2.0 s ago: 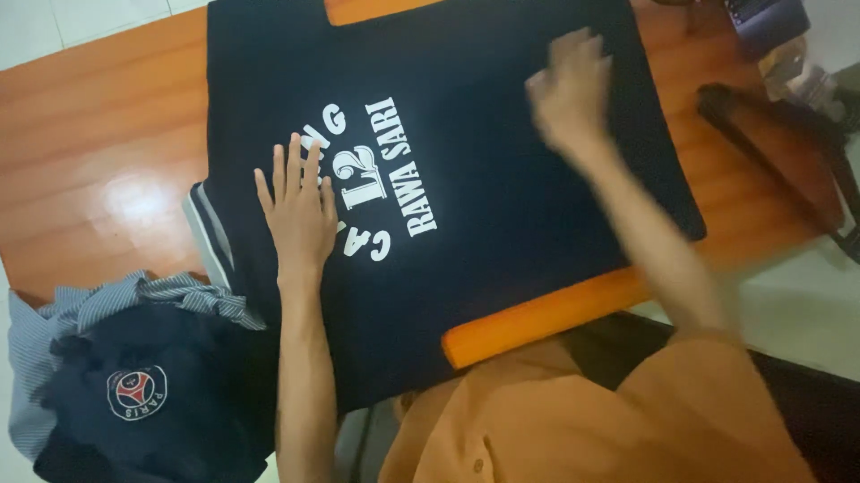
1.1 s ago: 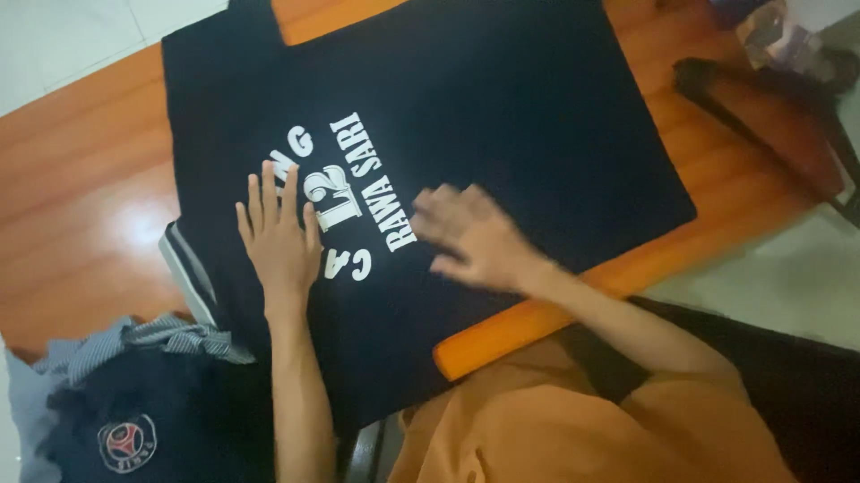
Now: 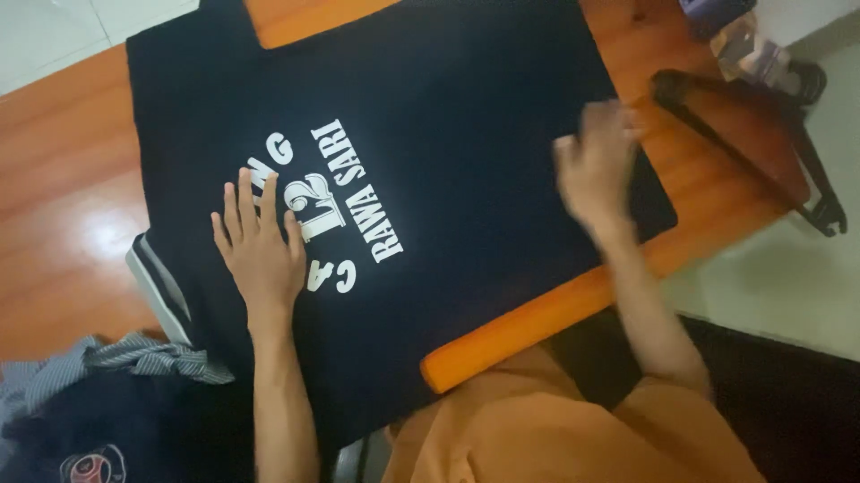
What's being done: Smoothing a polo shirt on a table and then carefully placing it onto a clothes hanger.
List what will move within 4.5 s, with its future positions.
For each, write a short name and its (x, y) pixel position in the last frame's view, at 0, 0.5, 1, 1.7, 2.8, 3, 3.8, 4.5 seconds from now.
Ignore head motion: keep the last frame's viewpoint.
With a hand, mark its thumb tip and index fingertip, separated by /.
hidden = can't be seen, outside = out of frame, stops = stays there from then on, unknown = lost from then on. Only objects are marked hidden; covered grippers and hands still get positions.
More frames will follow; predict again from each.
left hand: (290, 213)/(273, 176) (291, 217)/(269, 182) (278, 216)/(246, 181) (281, 222)/(253, 185) (273, 225)/(247, 186) (270, 227)/(244, 187) (247, 154)/(203, 117) (297, 123)/(267, 89)
right hand: (562, 139)/(582, 102) (481, 101)/(478, 66) (268, 200)/(244, 158) (349, 127)/(324, 94) (479, 119)/(485, 68) (515, 59)/(529, 19) (425, 106)/(418, 61) (425, 110)/(417, 68)

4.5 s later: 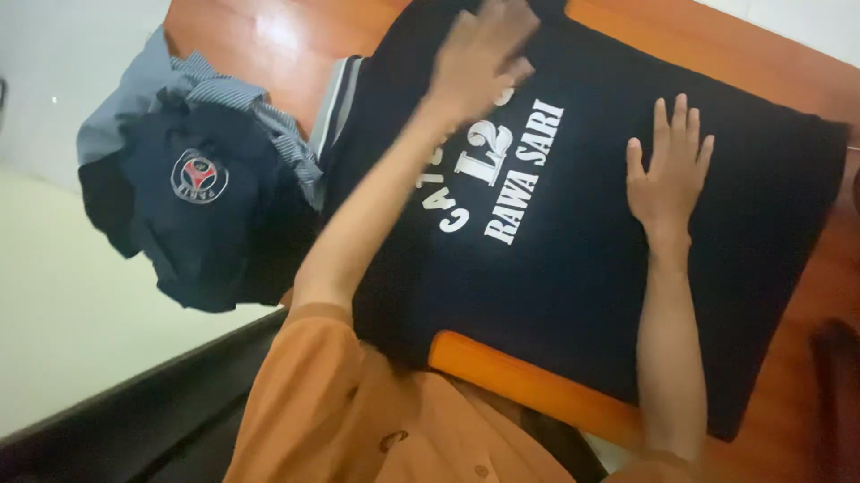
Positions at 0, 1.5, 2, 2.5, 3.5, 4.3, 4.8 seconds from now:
left hand: (527, 65)/(533, 20) (429, 99)/(429, 53) (463, 146)/(475, 105) stops
right hand: (634, 142)/(662, 104) (641, 185)/(662, 151) (455, 250)/(461, 204) (577, 202)/(627, 173) (574, 269)/(588, 231) (686, 286)/(726, 267) (443, 283)/(455, 235)

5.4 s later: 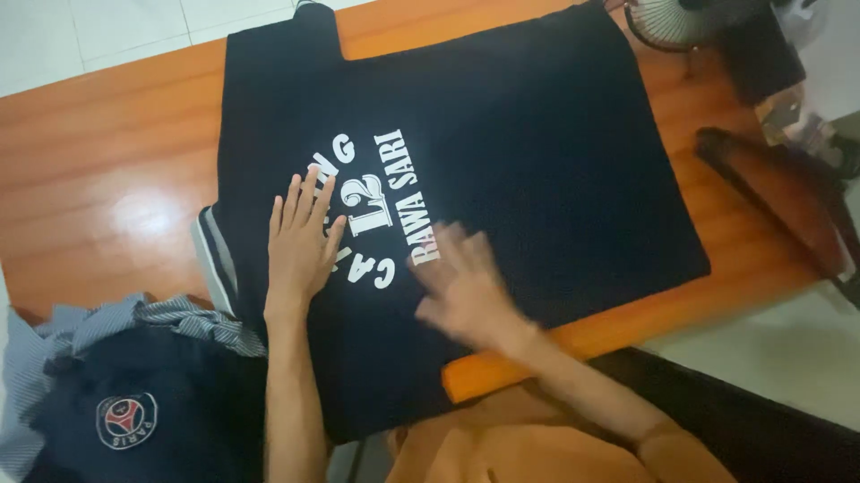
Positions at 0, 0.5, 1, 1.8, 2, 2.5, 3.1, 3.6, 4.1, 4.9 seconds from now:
right hand: (416, 307)/(416, 248) (570, 125)/(593, 95) (494, 199)/(493, 162) (528, 111)/(542, 87) (423, 211)/(411, 163) (524, 104)/(528, 66) (491, 151)/(488, 110) (402, 206)/(377, 170) (446, 214)/(437, 167) (474, 299)/(454, 265)

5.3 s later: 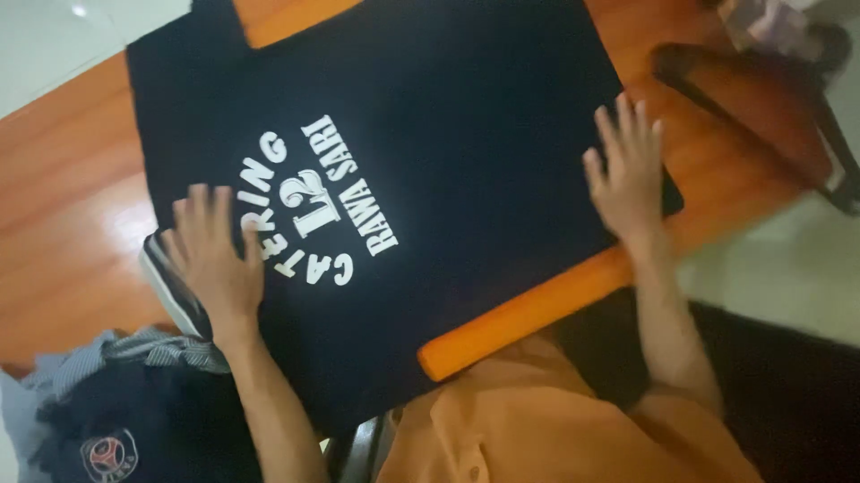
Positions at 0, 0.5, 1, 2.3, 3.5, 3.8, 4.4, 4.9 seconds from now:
navy polo shirt with grey collar: (403, 164) (398, 192) (430, 211) (499, 353) (468, 364) (394, 302) (335, 204) (341, 179)
left hand: (249, 227)/(222, 189) (172, 270)/(129, 264) (336, 262)/(297, 255) (356, 482)/(361, 415) (351, 446)/(360, 420) (230, 364)/(218, 322) (104, 144)/(38, 114) (372, 389)/(347, 306)
right hand: (588, 151)/(600, 109) (338, 426)/(305, 378) (337, 369)/(340, 358) (620, 273)/(600, 242) unknown

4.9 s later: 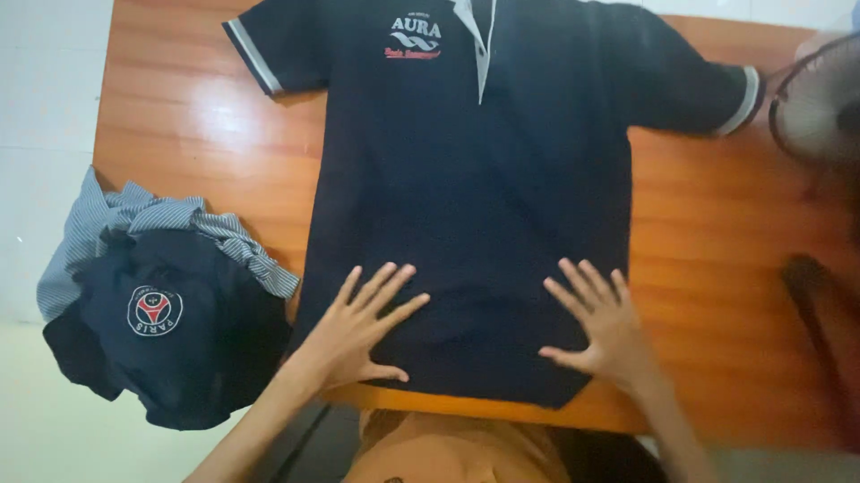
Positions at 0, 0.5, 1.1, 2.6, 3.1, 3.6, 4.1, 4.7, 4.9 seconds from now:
navy polo shirt with grey collar: (473, 188) (521, 188) (513, 270) (494, 246) (492, 236) (496, 253) (529, 261) stops
black plastic clothes hanger: (826, 329) (826, 329) (826, 329) (826, 329) (826, 329) (826, 329) (826, 329) outside outside
left hand: (402, 385)/(424, 301) (388, 364)/(401, 346) (440, 210)/(440, 193) (450, 88)/(433, 61) (435, 67)/(432, 51) (439, 70)/(433, 56) (500, 72)/(487, 17) (811, 341)/outside (805, 339)/outside
right hand: (542, 355)/(548, 283) (586, 342)/(578, 323) (607, 305)/(598, 291) (528, 65)/(531, 51) (527, 65)/(533, 53) (547, 78)/(557, 60) (857, 357)/outside outside outside

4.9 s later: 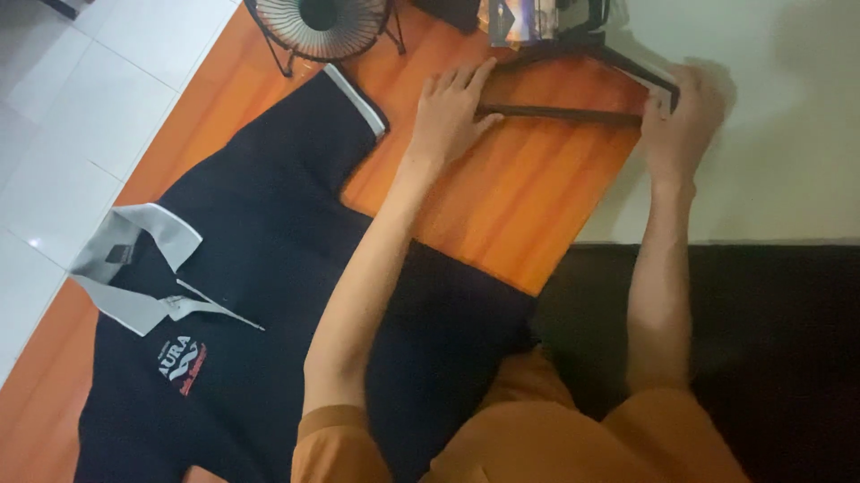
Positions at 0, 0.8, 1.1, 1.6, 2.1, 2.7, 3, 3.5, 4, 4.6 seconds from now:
navy polo shirt with grey collar: (269, 322) (269, 322) (269, 322) (269, 322) (306, 285) (281, 308) (269, 311) (222, 331) (214, 339) (216, 339)
black plastic clothes hanger: (578, 78) (596, 76) (580, 74) (543, 79) (188, 178) (219, 152) (225, 152) (202, 208) (185, 271) (182, 263)
small clear plastic package: (520, 20) (511, 11) (495, 20) (495, 20) hidden hidden hidden hidden hidden hidden
left hand: (499, 112)/(489, 53) (499, 110)/(492, 54) (502, 116)/(504, 59) (407, 171)/(381, 121) (128, 239)/(92, 255) (68, 300)/(69, 304) (39, 318)/(47, 321) outside outside outside
right hand: (653, 86)/(663, 67) (528, 24)/outside (641, 73)/(662, 52) (611, 78)/(620, 87) (165, 107)/(170, 100) (168, 119)/(202, 125) (165, 109)/(194, 115) (119, 176)/(121, 164) (108, 250)/(108, 241) (95, 237)/(104, 227)

